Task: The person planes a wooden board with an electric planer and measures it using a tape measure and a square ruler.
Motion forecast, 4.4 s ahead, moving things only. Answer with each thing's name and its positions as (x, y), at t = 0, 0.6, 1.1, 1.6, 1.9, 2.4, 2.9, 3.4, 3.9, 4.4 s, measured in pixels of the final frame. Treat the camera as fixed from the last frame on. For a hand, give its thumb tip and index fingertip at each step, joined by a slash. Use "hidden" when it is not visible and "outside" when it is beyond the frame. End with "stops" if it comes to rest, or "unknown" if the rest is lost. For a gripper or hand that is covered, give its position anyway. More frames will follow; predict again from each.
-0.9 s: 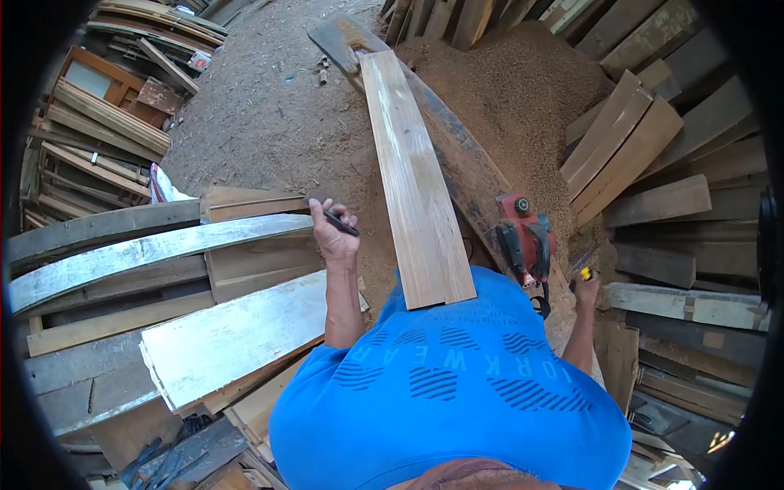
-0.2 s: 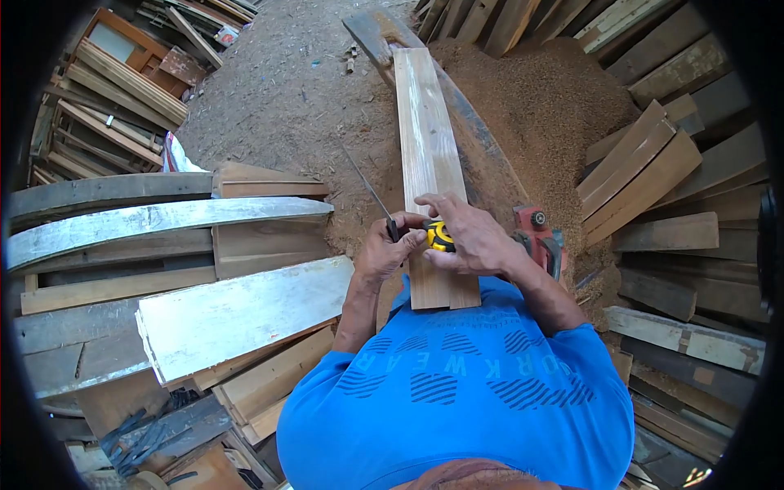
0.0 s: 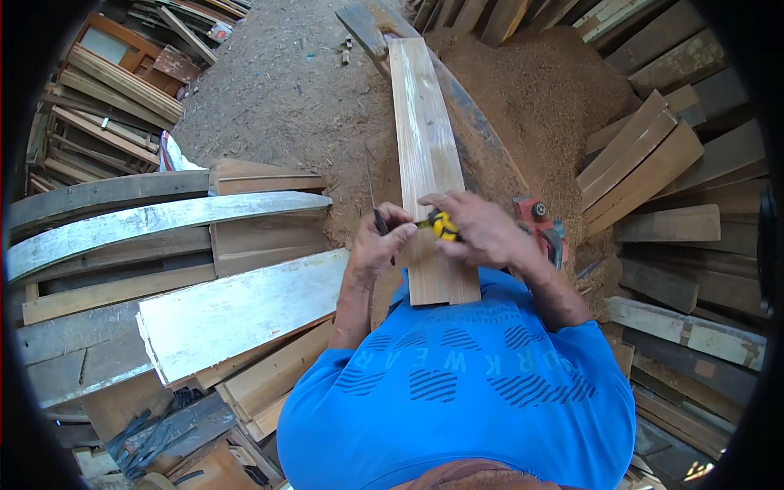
long light wooden board: (428, 159) (428, 159) (428, 159) (438, 167) (442, 166) (441, 165) (432, 155) (402, 186) (421, 217) (421, 218)
yellow and black tape measure: (446, 227) (540, 210) (543, 209) (546, 229) (547, 233) (548, 232) (548, 204) (517, 145) (494, 126) (499, 130)
steel square ruler with black handle: (377, 213) (386, 222) (386, 222) (389, 238) (391, 236) (391, 234) (399, 179) (357, 260) hidden hidden
left hand: (413, 225)/(409, 220) (404, 211)/(400, 220) (406, 215)/(403, 219) (400, 238)/(412, 220) (411, 244)/(417, 230) (413, 244)/(418, 227) (425, 192)/(413, 167) (376, 276)/(371, 247) (387, 321)/(391, 310) (387, 321)/(390, 312)
right hand: (444, 244)/(430, 200) (537, 224)/(526, 198) (542, 222)/(528, 198) (546, 245)/(536, 224) (545, 247)/(536, 224) (546, 248)/(536, 225) (543, 222)/(533, 201) (513, 160)/(510, 147) (494, 139)/(494, 129) (497, 145)/(495, 133)

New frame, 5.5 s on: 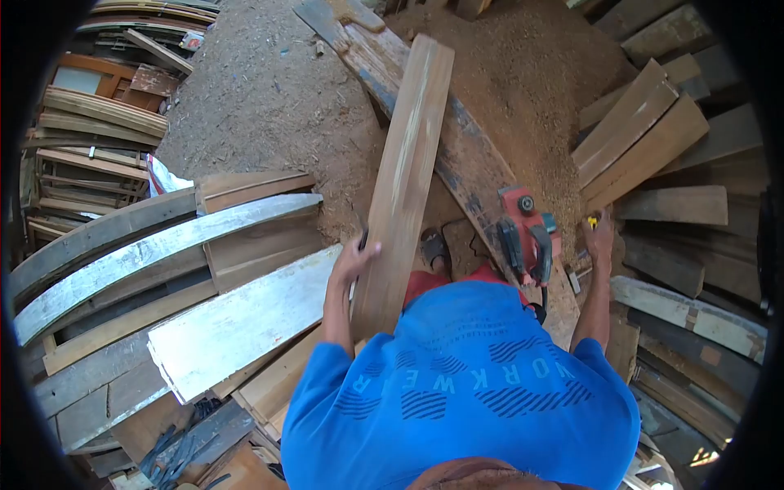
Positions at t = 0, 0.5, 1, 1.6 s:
long light wooden board: (403, 184) (447, 170) (449, 159) (450, 149)
yellow and black tape measure: (593, 222) (568, 300) (566, 311) (566, 311)
steel square ruler with black handle: (363, 241) (419, 189) (375, 194) (550, 203)
left hand: (380, 246)/(378, 235) (439, 190)/(436, 188) (386, 203)/(386, 200) (454, 232)/(427, 191)
right hand: (584, 220)/(600, 205) (560, 296)/(582, 290) (574, 234)/(590, 224) (548, 230)/(534, 227)

